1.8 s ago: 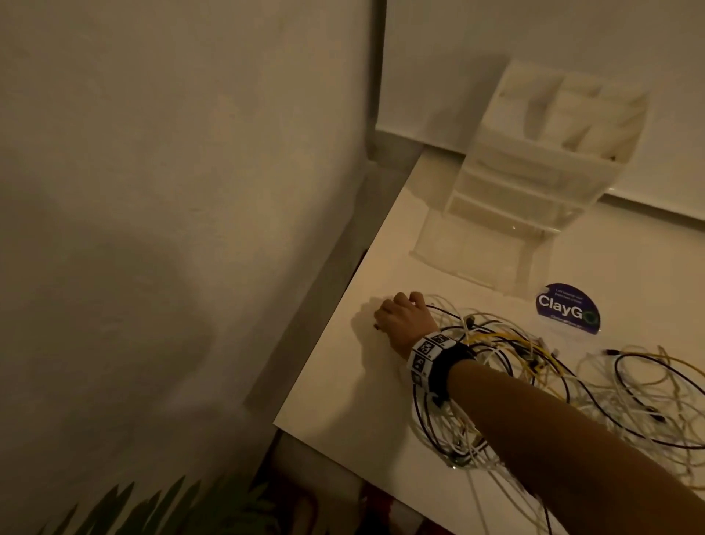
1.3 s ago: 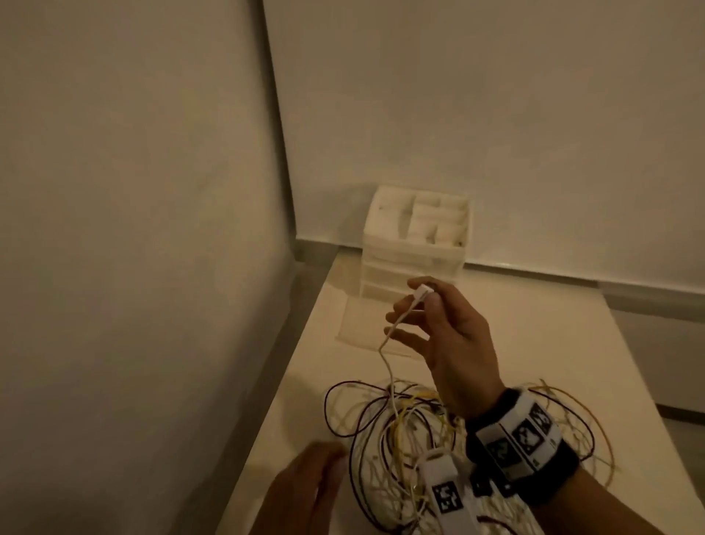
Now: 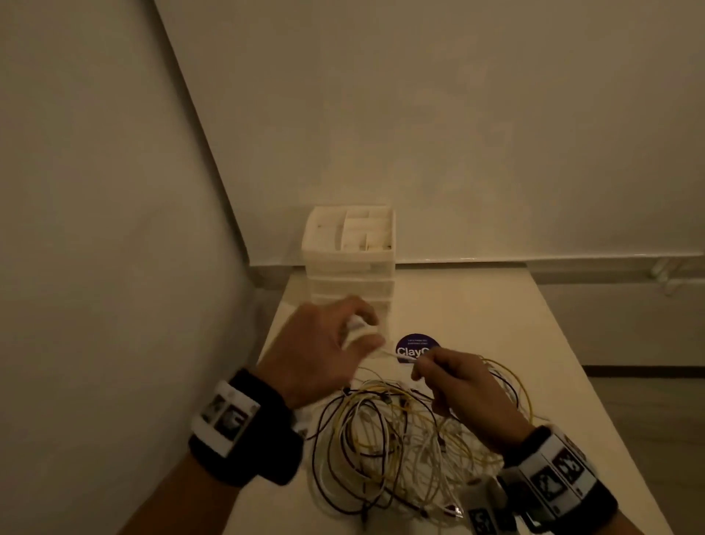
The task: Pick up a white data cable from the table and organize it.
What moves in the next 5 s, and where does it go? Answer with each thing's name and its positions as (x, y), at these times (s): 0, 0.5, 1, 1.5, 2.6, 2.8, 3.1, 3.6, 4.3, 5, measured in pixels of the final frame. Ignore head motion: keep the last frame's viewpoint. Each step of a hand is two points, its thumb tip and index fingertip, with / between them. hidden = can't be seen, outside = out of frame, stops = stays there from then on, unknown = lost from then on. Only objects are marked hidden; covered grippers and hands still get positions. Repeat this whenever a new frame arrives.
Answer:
white USB cable: (394, 355) (429, 301) (395, 282) (426, 300) hidden hidden (311, 466) (280, 497) (342, 450) (444, 292)
black USB cable: (317, 463) (317, 463) (317, 463) (317, 463) (317, 463) (317, 463) (317, 463) (318, 475) (410, 372) (451, 354)
left hand: (384, 337)/(377, 325) (409, 271)/(408, 277) (450, 326)/(460, 308) (410, 257)/(406, 258) unknown
right hand: (421, 359)/(418, 385) (446, 330)/(428, 353) (449, 354)/(443, 380) (447, 339)/(431, 357) unknown

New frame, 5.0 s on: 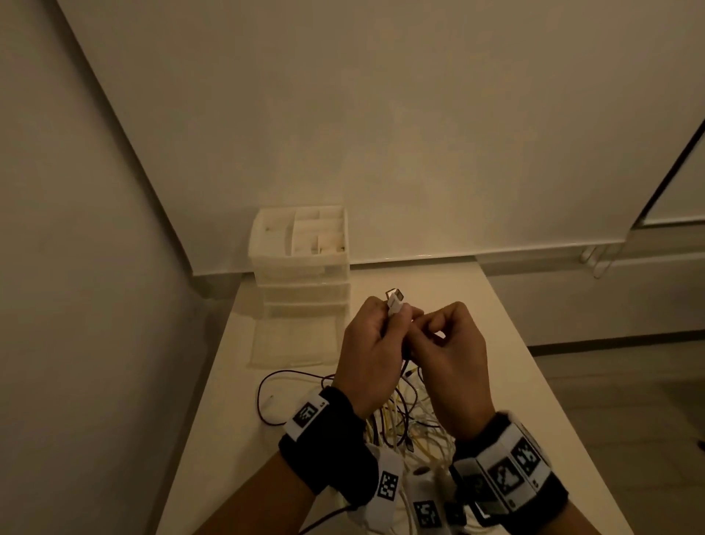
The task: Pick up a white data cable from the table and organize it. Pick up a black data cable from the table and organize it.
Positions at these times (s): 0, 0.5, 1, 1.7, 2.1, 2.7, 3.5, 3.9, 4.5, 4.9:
white USB cable: (394, 302) (305, 367) (378, 291) (390, 315) (322, 246) (390, 316) hidden hidden hidden outside
black USB cable: (405, 370) (344, 347) (399, 312) (340, 289) (360, 292) (349, 290) hidden hidden hidden outside
left hand: (406, 304)/(416, 316) (331, 238)/(335, 268) (384, 294)/(384, 306) (374, 320)/(396, 302) (335, 243)/(332, 249) (378, 319)/(390, 311) unknown
right hand: (404, 321)/(428, 329) (390, 376)/(387, 395) (404, 317)/(391, 340) (393, 315)/(377, 323) (387, 358)/(377, 372) (389, 334)/(375, 348) unknown

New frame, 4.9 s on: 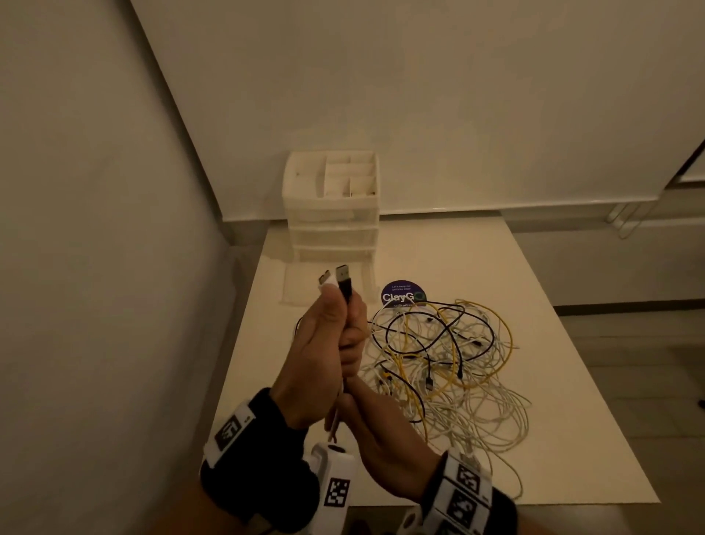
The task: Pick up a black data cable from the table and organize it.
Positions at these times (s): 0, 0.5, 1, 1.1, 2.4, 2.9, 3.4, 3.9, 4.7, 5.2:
white USB cable: (334, 419) (354, 395) (388, 386) (385, 381) (305, 173) (431, 251) (336, 179) (428, 215) (354, 194) (343, 251)
black USB cable: (339, 403) (366, 402) (398, 381) (392, 376) (371, 284) (429, 238) (346, 290) (376, 382) (365, 308) (351, 332)
thin black data cable: (419, 351) (419, 351) (407, 353) (404, 351) (389, 282) (433, 300) (393, 242) (357, 183) (424, 227) (396, 272)
left hand: (341, 285)/(352, 327) (350, 275)/(356, 323) (383, 283)/(374, 312) (384, 278)/(377, 308) (327, 165)/(350, 198) (433, 252)/(436, 250) (357, 177)/(360, 183) (427, 217)/(433, 183) (374, 193)/(374, 190) unknown
right hand: (338, 395)/(322, 401) (446, 363)/(428, 359) (427, 375)/(422, 368) (423, 356)/(415, 355) (414, 305)/(409, 323) (439, 250)/(445, 277) (429, 293)/(427, 313) (436, 215)/(428, 229) (446, 268)/(431, 284) unknown

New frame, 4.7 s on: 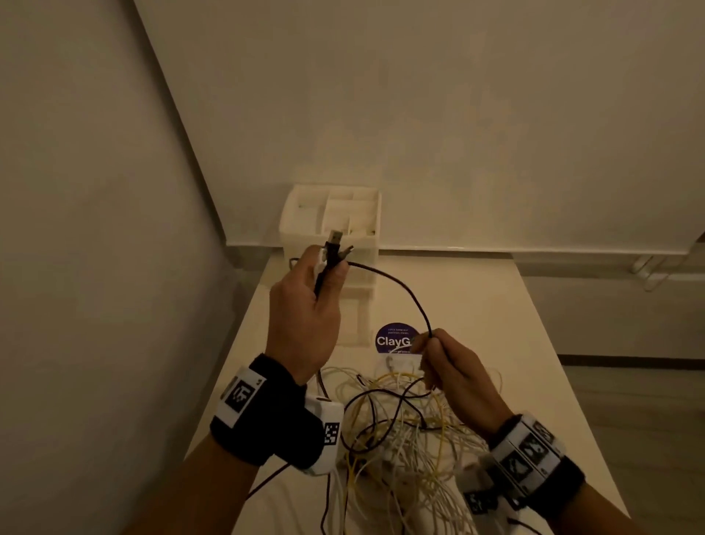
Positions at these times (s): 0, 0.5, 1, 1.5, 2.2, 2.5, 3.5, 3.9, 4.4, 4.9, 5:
white USB cable: (323, 256) (302, 320) (278, 394) (251, 477) (272, 483) (237, 482) (249, 427) (234, 425) (260, 401) (317, 256) (329, 266)
black USB cable: (322, 386) (301, 414) (279, 444) (255, 477) (274, 480) (254, 500) (257, 421) (243, 420) (268, 394) (342, 372) (346, 381)
thin black data cable: (405, 289) (366, 341) (319, 403) (260, 480) (283, 482) (268, 500) (279, 433) (259, 428) (275, 399) (348, 372) (352, 382)
long white data cable: hidden hidden hidden hidden hidden (372, 359) (372, 359) (303, 345) (321, 265) (304, 246) (324, 257)

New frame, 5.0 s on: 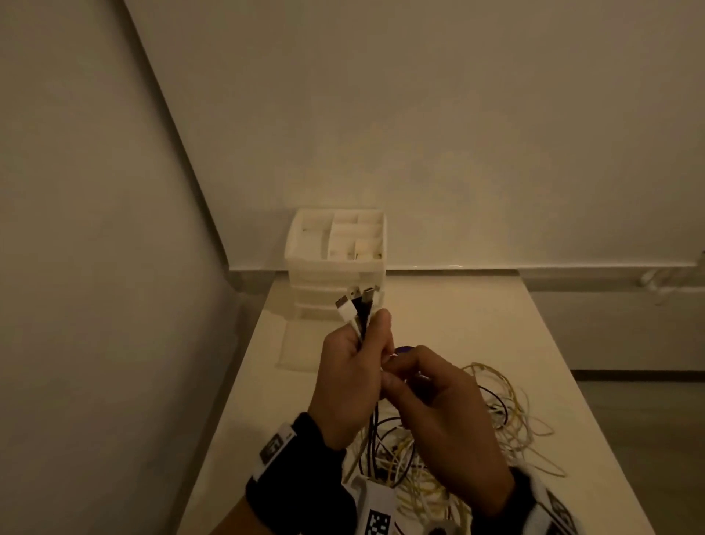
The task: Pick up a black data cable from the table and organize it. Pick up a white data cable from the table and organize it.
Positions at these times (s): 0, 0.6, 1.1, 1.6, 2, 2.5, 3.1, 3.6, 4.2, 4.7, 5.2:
white USB cable: (346, 309) (290, 446) (392, 340) (291, 300) (407, 321) (328, 282) (358, 286) (401, 337) (336, 278) (405, 341) (322, 261)
black USB cable: (369, 436) (299, 445) outside (308, 438) (339, 534) (316, 516) (340, 523) outside (310, 530) outside (311, 522)
thin black data cable: (376, 436) (345, 533) outside (342, 525) outside (349, 500) (372, 506) outside (359, 507) outside (366, 492)
long white data cable: (383, 370) (352, 507) (452, 473) hidden (450, 452) (399, 386) (463, 397) (363, 353) hidden (286, 388) hidden
left hand: (387, 311)/(390, 357) (338, 293)/(336, 346) (404, 339)/(407, 358) (328, 298)/(327, 280) (403, 321)/(408, 320) (345, 281)/(341, 258) (371, 284)/(374, 292) (401, 340)/(414, 316) (340, 277)/(349, 280) (394, 341)/(408, 330) (338, 255)/(342, 242)
right hand: (377, 379)/(376, 386) (413, 432)/(420, 459) (415, 358)/(410, 394) (416, 368)/(424, 400) (417, 326)/(415, 356) (423, 360)/(435, 392) (421, 362)/(419, 393) (420, 358)/(428, 389) (422, 389)/(430, 421) (418, 348)/(426, 378) (406, 397)/(414, 427)

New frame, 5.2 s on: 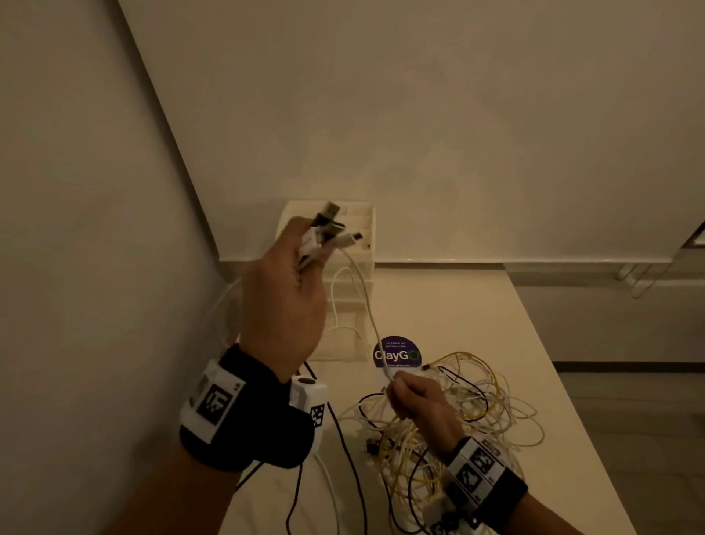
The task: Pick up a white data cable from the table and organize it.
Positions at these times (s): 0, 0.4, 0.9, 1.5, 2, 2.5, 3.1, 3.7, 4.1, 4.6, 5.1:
white USB cable: (310, 243) (395, 342) (374, 296) (321, 299) hidden hidden (280, 505) (281, 534) (313, 506) (320, 522) (324, 469)
black USB cable: (297, 485) (293, 515) (309, 506) (283, 527) hidden hidden (284, 509) (284, 534) (317, 509) (327, 529) (331, 481)
thin black data cable: (350, 458) (325, 509) (347, 501) (322, 509) hidden hidden (290, 517) outside (324, 512) outside (342, 513)
long white data cable: (369, 303) (415, 375) (400, 331) (394, 322) hidden hidden (286, 507) outside (320, 510) outside (325, 449)
white data cable: hidden hidden hidden hidden hidden hidden hidden (377, 447) (377, 447) (377, 433) (422, 381)
left hand: (325, 237)/(330, 224) (375, 342)/(402, 326) (357, 300)/(370, 289) (327, 296)/(340, 285) unknown
right hand: (392, 379)/(398, 407) (415, 347)/(430, 375) (403, 360)/(392, 374) (431, 358)/(416, 354) unknown

